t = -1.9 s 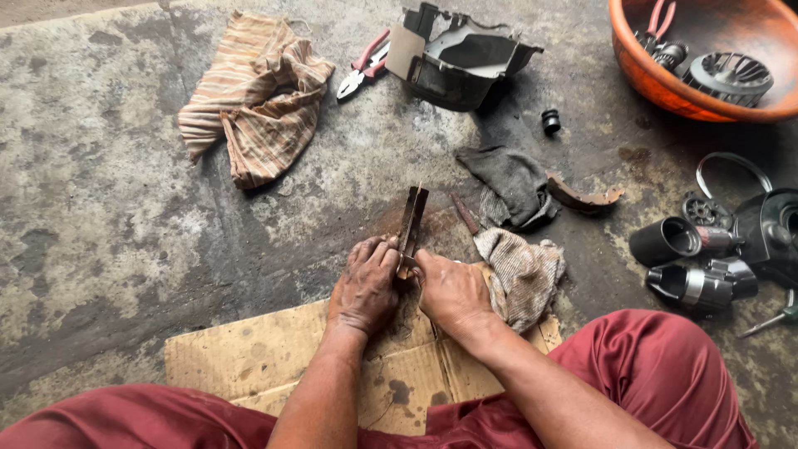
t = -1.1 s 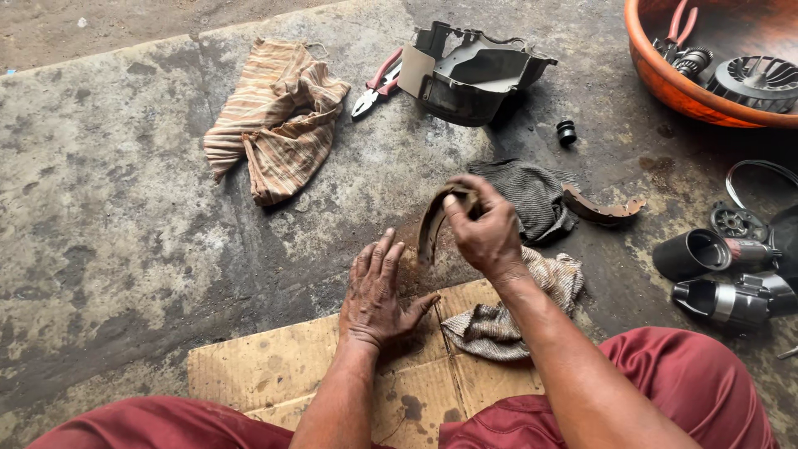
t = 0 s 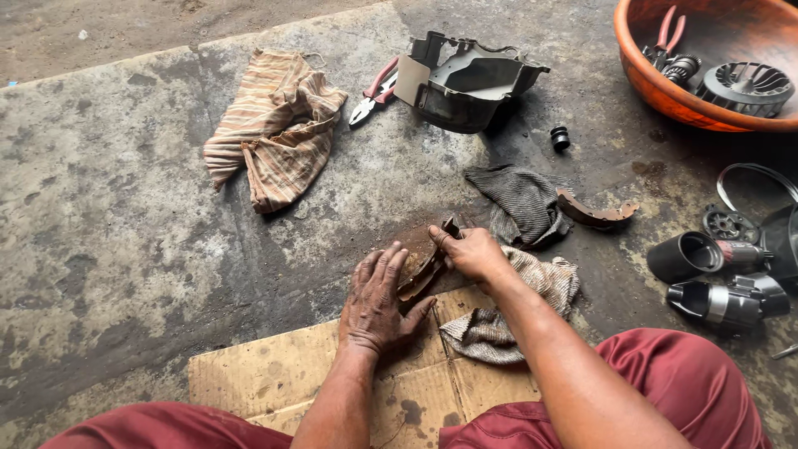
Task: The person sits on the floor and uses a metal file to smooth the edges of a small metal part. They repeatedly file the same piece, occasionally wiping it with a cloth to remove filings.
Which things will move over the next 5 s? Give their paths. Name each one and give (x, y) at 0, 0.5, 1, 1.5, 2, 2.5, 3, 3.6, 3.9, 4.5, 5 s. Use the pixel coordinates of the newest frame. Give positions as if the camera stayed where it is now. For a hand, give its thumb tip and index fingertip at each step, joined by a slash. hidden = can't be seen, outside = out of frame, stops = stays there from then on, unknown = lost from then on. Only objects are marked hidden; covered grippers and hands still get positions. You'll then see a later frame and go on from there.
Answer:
small piece of sandpaper: hidden hidden hidden (448, 237) (446, 251) (427, 278) (428, 281) (444, 250) (436, 260) (429, 270) (433, 261)
left hand: (428, 301)/(401, 249) (426, 294)/(397, 267) (422, 288)/(396, 275) (424, 296)/(403, 266) (424, 293)/(401, 280) stops
right hand: (431, 232)/(449, 259) (427, 232)/(440, 255) (432, 227)/(442, 221) (456, 240)/(457, 247) (449, 247)/(456, 247) (443, 266)/(448, 282) (454, 270)/(445, 271) (442, 257)/(448, 263) (441, 265)/(448, 271) (452, 275)/(442, 272) (440, 268)/(443, 266)

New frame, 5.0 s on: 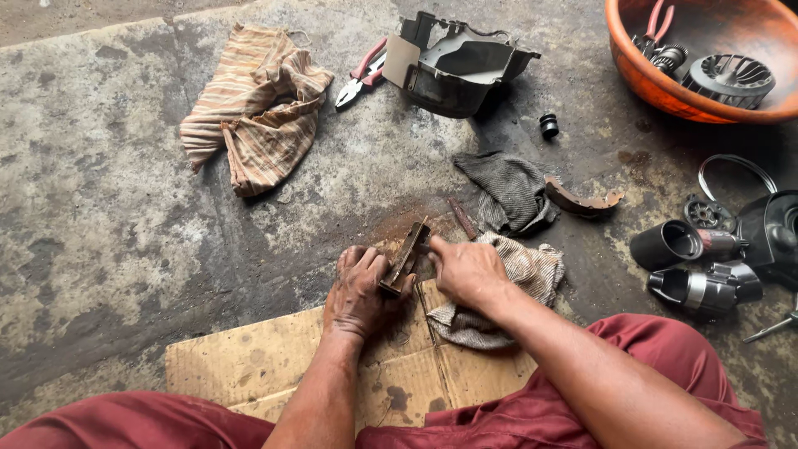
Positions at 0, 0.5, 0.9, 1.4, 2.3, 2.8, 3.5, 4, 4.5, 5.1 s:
small piece of sandpaper: (425, 249) (425, 254) (425, 254) (421, 265) hidden hidden hidden hidden hidden (424, 256)

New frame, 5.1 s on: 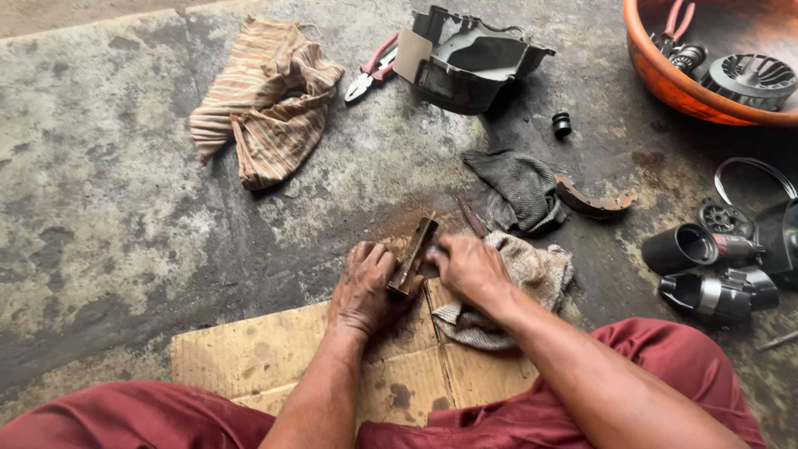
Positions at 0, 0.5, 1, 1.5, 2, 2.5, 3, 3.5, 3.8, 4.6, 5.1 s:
right hand: (431, 250)/(442, 256) (431, 253)/(446, 264) (436, 246)/(435, 251) (435, 252)/(436, 258) (457, 258)/(439, 259) (438, 261)/(442, 268) (439, 255)/(443, 268) (436, 255)/(441, 271) (432, 258)/(438, 261) (445, 257)/(423, 246) (441, 245)/(432, 245)

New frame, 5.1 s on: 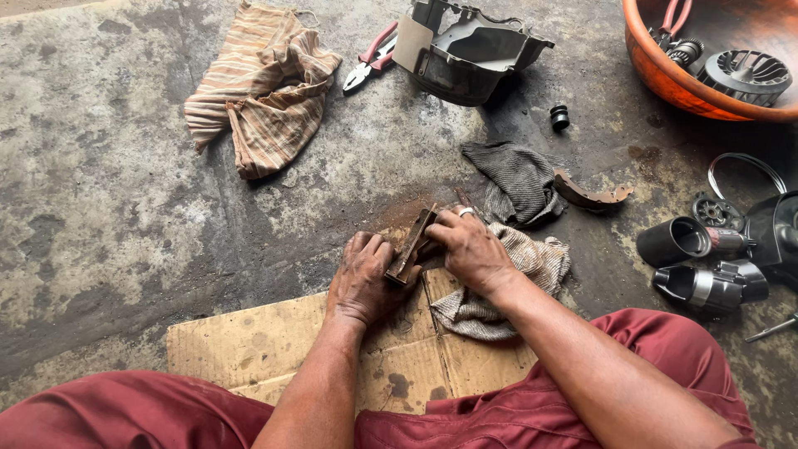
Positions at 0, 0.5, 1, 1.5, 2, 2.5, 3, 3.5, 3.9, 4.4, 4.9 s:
small piece of sandpaper: (429, 246) (443, 229) (419, 258) (425, 253) (424, 255) (425, 251) (428, 248) (437, 239) (423, 250) hidden hidden
right hand: (436, 240)/(427, 239) (455, 229)/(445, 235) (423, 254)/(422, 256) (426, 251)/(423, 256) (420, 257)/(420, 259) (419, 251)/(418, 251) (429, 252)/(426, 248) (431, 247)/(429, 248) (435, 251)/(430, 235) (430, 254)/(426, 260) (425, 251)/(427, 257)

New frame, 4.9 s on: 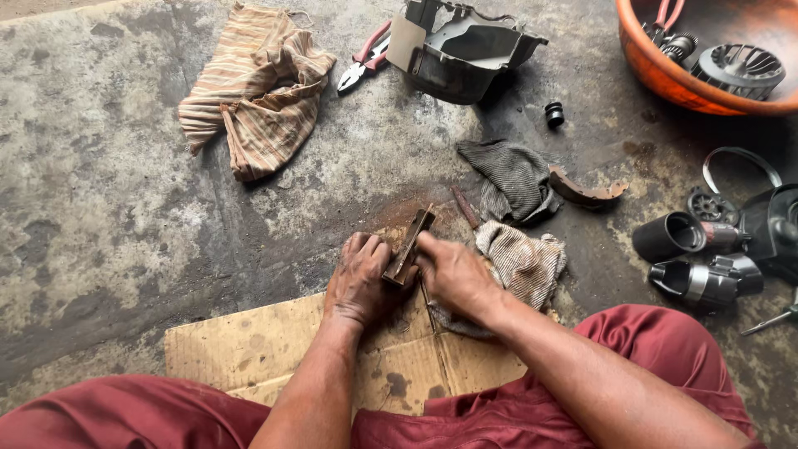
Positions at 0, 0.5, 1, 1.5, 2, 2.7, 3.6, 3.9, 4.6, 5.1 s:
small piece of sandpaper: hidden hidden (426, 247) (426, 246) (424, 254) (434, 223) (436, 235) (430, 243) (430, 235) (433, 232)
right hand: (423, 250)/(426, 256) (430, 248)/(434, 266) (427, 243)/(440, 267) (433, 250)/(427, 238) (428, 254)/(428, 249) (439, 228)/(439, 223) (443, 234)/(440, 238) (443, 245)/(449, 268) (448, 248)/(445, 248) (442, 241)/(443, 251)

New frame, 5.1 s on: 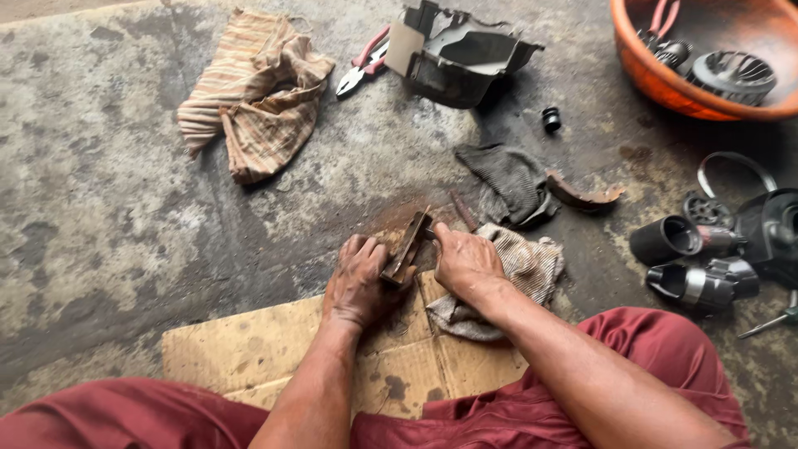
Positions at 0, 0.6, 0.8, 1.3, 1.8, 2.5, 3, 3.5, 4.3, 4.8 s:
small piece of sandpaper: (430, 234) hidden hidden hidden hidden (424, 251) (425, 249) (425, 248) (434, 233) (430, 234)
right hand: (439, 243)/(440, 253) (438, 255)/(440, 265) (438, 249)/(441, 258) (444, 250)/(442, 257) (445, 254)/(437, 260) (421, 256)/(423, 249) (435, 249)/(437, 255) (431, 251)/(437, 261) (438, 246)/(437, 249) (438, 247)/(441, 252)

